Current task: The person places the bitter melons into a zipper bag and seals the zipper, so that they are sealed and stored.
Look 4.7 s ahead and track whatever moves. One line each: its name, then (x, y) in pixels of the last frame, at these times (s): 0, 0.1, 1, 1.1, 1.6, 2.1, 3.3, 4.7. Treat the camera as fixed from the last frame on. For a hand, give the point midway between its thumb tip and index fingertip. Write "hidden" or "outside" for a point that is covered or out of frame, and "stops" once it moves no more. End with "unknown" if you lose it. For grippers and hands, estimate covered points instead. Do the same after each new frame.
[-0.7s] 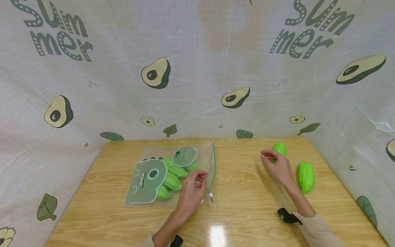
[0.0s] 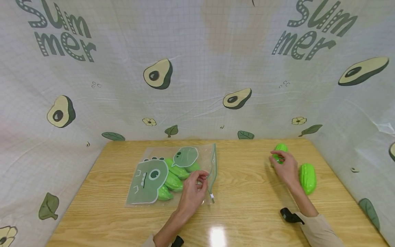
green bitter melon: (280, 152) (280, 152) (280, 154) (280, 154) (283, 153) (281, 153) (280, 153) (270, 153)
right hand: (275, 156) (276, 157) (281, 161) (282, 161) (284, 160) (284, 160) (286, 157) (279, 158)

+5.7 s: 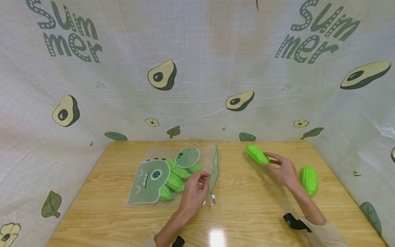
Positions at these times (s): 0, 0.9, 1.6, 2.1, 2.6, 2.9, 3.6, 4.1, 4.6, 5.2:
green bitter melon: (258, 155) (246, 156) (237, 158) (230, 161) (226, 164) (223, 164) (217, 165) (214, 165) (211, 166) (208, 166)
right hand: (267, 160) (256, 161) (247, 164) (240, 167) (234, 168) (231, 169) (225, 169) (223, 169) (220, 169) (218, 168)

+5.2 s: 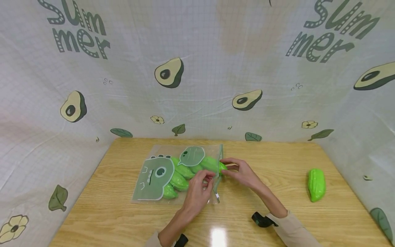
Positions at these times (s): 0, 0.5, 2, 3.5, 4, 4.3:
green bitter melon: (213, 165) (211, 164) (204, 163) (198, 160) stops
right hand: (223, 168) (222, 167) (216, 167) (210, 163) stops

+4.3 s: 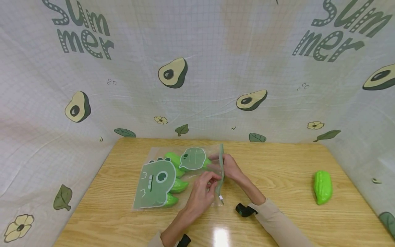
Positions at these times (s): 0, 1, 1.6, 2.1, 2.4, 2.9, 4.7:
right hand: (211, 164) (216, 165) (223, 167) (230, 169) (237, 170) (248, 171) (294, 175)

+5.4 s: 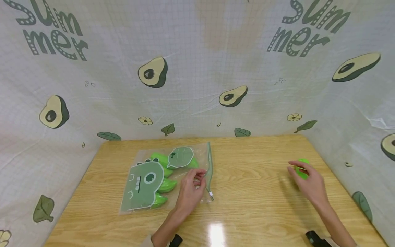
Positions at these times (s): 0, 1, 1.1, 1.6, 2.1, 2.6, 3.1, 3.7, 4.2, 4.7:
green bitter melon: (302, 173) (303, 174) (303, 174) (303, 174) (303, 174) (304, 173) (301, 172) (297, 170) (298, 169) (293, 166)
right hand: (293, 168) (306, 179) (306, 179) (308, 180) (307, 179) (310, 179) (308, 177) (305, 176) (306, 174) (303, 171)

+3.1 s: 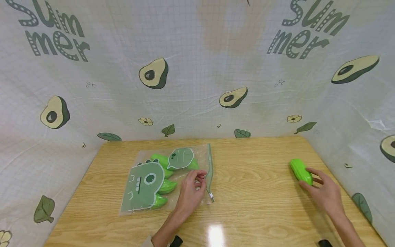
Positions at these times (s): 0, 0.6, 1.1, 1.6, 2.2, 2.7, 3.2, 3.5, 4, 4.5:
green bitter melon: (301, 173) (297, 171) (298, 170) (293, 168) (286, 164) (278, 161) (268, 159) (261, 158) (253, 157) (245, 158)
right hand: (308, 178) (305, 177) (306, 175) (303, 172) (295, 168) (286, 166) (276, 165) (269, 164) (261, 162) (253, 163)

